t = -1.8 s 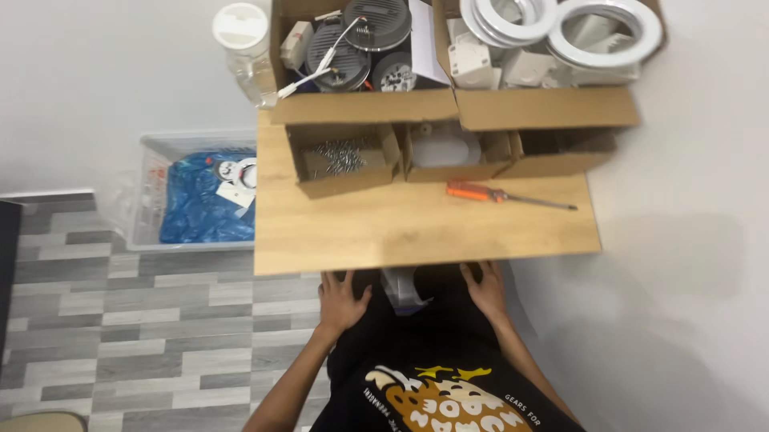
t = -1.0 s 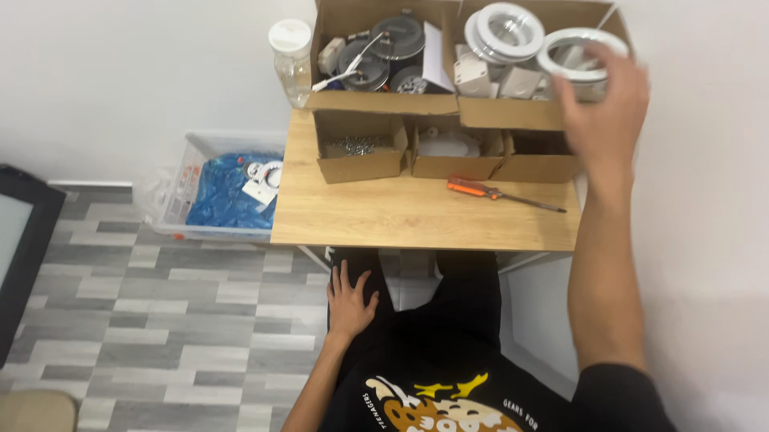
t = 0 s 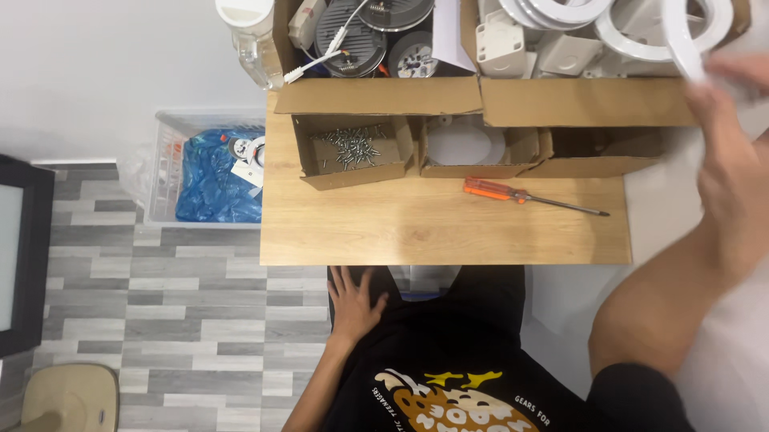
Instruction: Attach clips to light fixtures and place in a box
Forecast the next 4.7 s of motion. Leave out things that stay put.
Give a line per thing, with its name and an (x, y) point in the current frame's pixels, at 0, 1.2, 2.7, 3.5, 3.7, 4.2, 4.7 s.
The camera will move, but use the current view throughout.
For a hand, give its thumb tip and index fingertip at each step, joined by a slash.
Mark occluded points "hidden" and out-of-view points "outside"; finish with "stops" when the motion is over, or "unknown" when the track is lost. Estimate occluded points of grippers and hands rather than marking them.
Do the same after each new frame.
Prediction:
white trim ring: (697, 36) (436, 236) (438, 238) stops
frosted diffuser disc: (465, 144) (465, 144) (487, 174) (441, 238) stops
left hand: (386, 295)/(370, 269) (450, 284)/(419, 211) (450, 291)/(418, 210) (448, 271)/(444, 214) (444, 275)/(443, 221) (445, 274)/(443, 225) (449, 272)/(447, 233)
right hand: (703, 73)/(707, 67) (495, 225)/(481, 205) (516, 193)/(525, 181) (468, 245)/(467, 232) (482, 227)/(481, 218) (509, 213)/(494, 215) (505, 214)/(493, 215)

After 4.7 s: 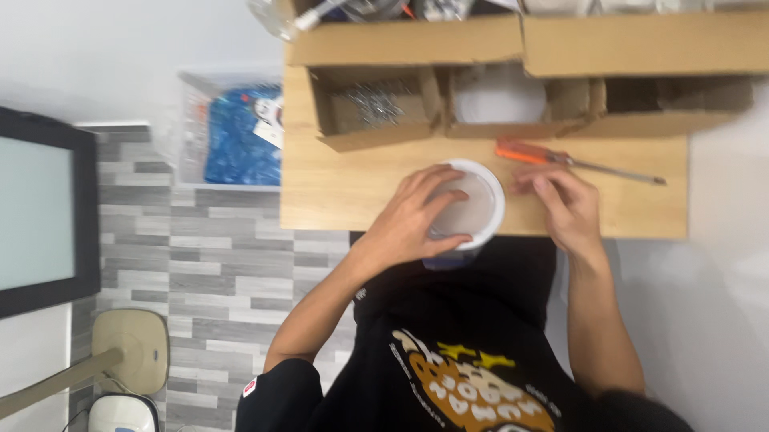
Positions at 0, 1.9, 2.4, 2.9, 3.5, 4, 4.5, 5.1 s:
gray ribbed LED housing with wired driver: hidden outside (357, 191) (438, 199) (463, 196) (460, 200) stops
left hand: (467, 239)/(467, 198) outside (360, 266)/(352, 116) (424, 246)/(444, 157) (452, 232)/(461, 167) (448, 236)/(457, 171) stops
right hand: (535, 178)/(522, 179) (531, 185)/(519, 188) (521, 190)/(506, 191) (472, 200)/(477, 160) (489, 193)/(489, 174) (481, 205)/(485, 179) stops

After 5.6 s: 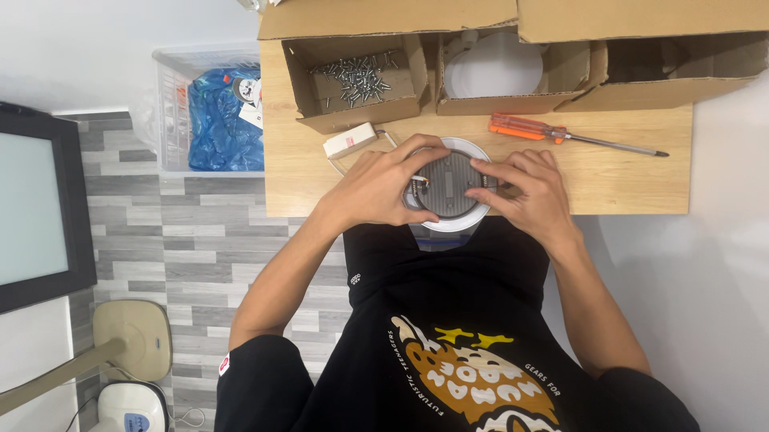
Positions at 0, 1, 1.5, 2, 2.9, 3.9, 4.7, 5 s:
white trim ring: (449, 185) (453, 186) (452, 186) (452, 186) (452, 185) (452, 185) (486, 222) (478, 215)
gray ribbed LED housing with wired driver: (448, 184) (454, 186) (453, 186) (452, 185) (453, 185) (456, 185) (471, 220) (466, 213)
left hand: (434, 224)/(446, 155) (464, 231)/(475, 155) (473, 225)/(475, 153) (431, 223)/(442, 162) (409, 199)/(434, 179) (484, 214)/(487, 158) (501, 261)/(485, 176) (497, 250)/(480, 170)
right hand: (469, 193)/(473, 164) (470, 193)/(476, 166) (470, 193)/(475, 167) (473, 194)/(477, 166) (476, 192)/(478, 164) (475, 191)/(490, 169) (528, 261)/(513, 148) (522, 229)/(494, 133)

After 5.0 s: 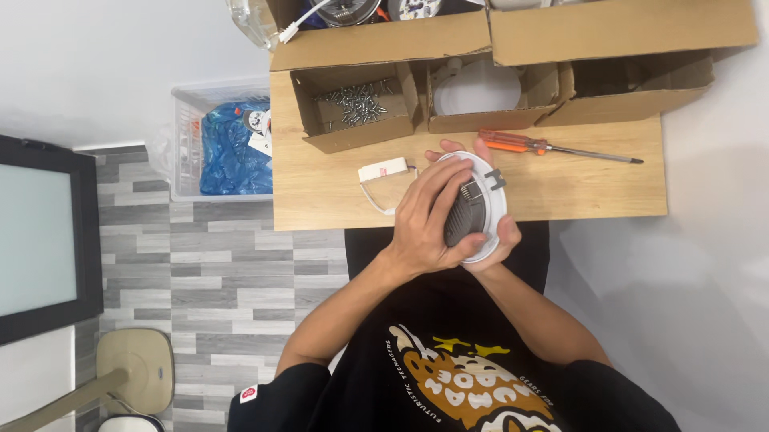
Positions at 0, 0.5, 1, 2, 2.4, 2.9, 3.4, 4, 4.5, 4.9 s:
white trim ring: (471, 208) (475, 191) (477, 190) (486, 185) (473, 192) (471, 196) (449, 188) stops
gray ribbed LED housing with wired driver: (461, 210) (463, 188) (468, 186) (481, 186) (465, 196) (460, 194) (442, 189) stops
left hand: (490, 239)/(471, 168) (477, 233)/(462, 187) (439, 222)/(476, 190) (444, 216)/(472, 187) (480, 239)/(451, 203) (476, 229)/(450, 190) (466, 219)/(446, 175) (456, 220)/(448, 178) (416, 220)/(451, 183) (403, 205)/(458, 181)
right hand: (513, 222)/(483, 140) (531, 172)/(479, 125) (530, 165)/(476, 124) (543, 171)/(499, 120) (527, 177)/(482, 129) (522, 179)/(477, 131) (485, 170)/(468, 141) (463, 185)/(465, 171) (460, 190)/(480, 179) (462, 188)/(456, 167)

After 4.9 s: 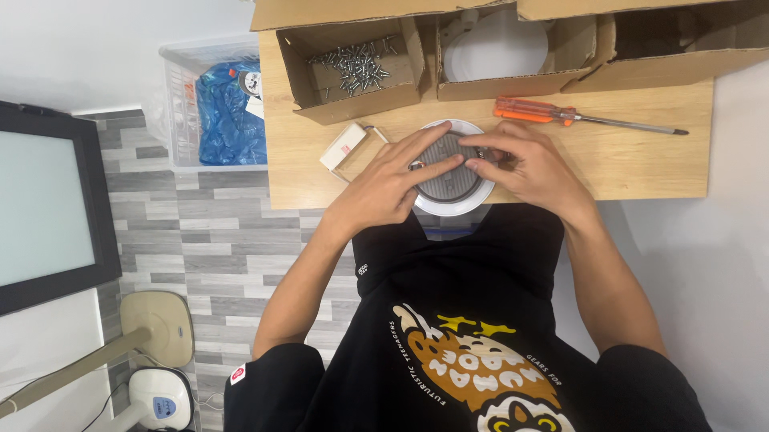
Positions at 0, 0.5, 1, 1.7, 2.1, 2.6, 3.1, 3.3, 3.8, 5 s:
white trim ring: (451, 168) (452, 166) (452, 164) (452, 163) (450, 163) (449, 163) (451, 165) (451, 164) (466, 192) (463, 194)
gray ribbed LED housing with wired driver: (446, 167) (449, 165) (450, 164) (449, 162) (448, 162) (450, 165) (452, 166) (452, 166) (457, 194) (446, 202)
left hand: (404, 185)/(464, 160) (409, 183)/(466, 161) (414, 183)/(466, 158) (453, 203)/(466, 158) (456, 203)/(462, 158) (476, 193)/(478, 143) (479, 189)/(477, 140) (479, 192)/(477, 141) (485, 228)/(480, 158) (472, 274)/(432, 152)
right hand: (469, 168)/(462, 144) (471, 169)/(465, 145) (473, 164)/(467, 144) (473, 160)/(466, 140) (472, 160)/(466, 143) (475, 164)/(473, 138) (503, 146)/(494, 133) (504, 147)/(491, 138) (514, 245)/(521, 140) (508, 238)/(473, 128)

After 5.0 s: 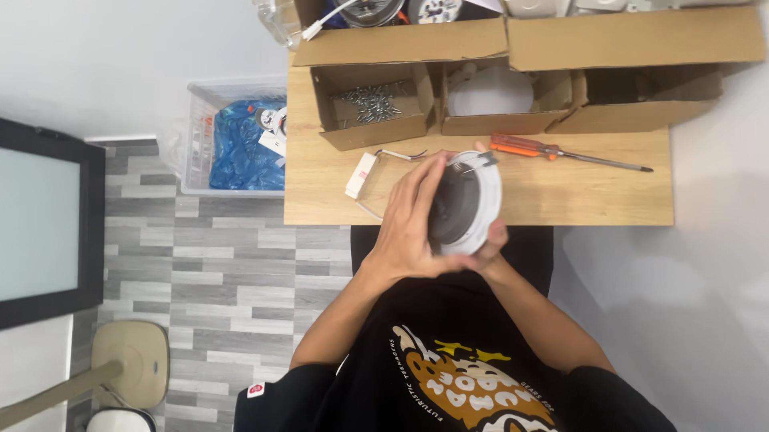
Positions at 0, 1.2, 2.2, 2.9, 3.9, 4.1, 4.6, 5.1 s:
white trim ring: (467, 204) (79, 110) (237, 128) stops
frosted diffuser disc: hidden (72, 105) (237, 128) stops
white trim ring: hidden hidden hidden outside outside (700, 64) (444, 176) (445, 182)
left hand: (478, 266)/(445, 159) (31, 131)/(53, 104) (243, 131)/(248, 135) outside outside (600, 94)/(610, 53) (413, 175)/(410, 154) (422, 185)/(419, 160)
right hand: (509, 236)/(477, 148) (408, 221)/(411, 177) (400, 216)/(404, 181) (399, 213)/(410, 186) (436, 217)/(446, 207) (476, 213)/(476, 201) (507, 140)/(510, 111) (446, 90)/(468, 115)

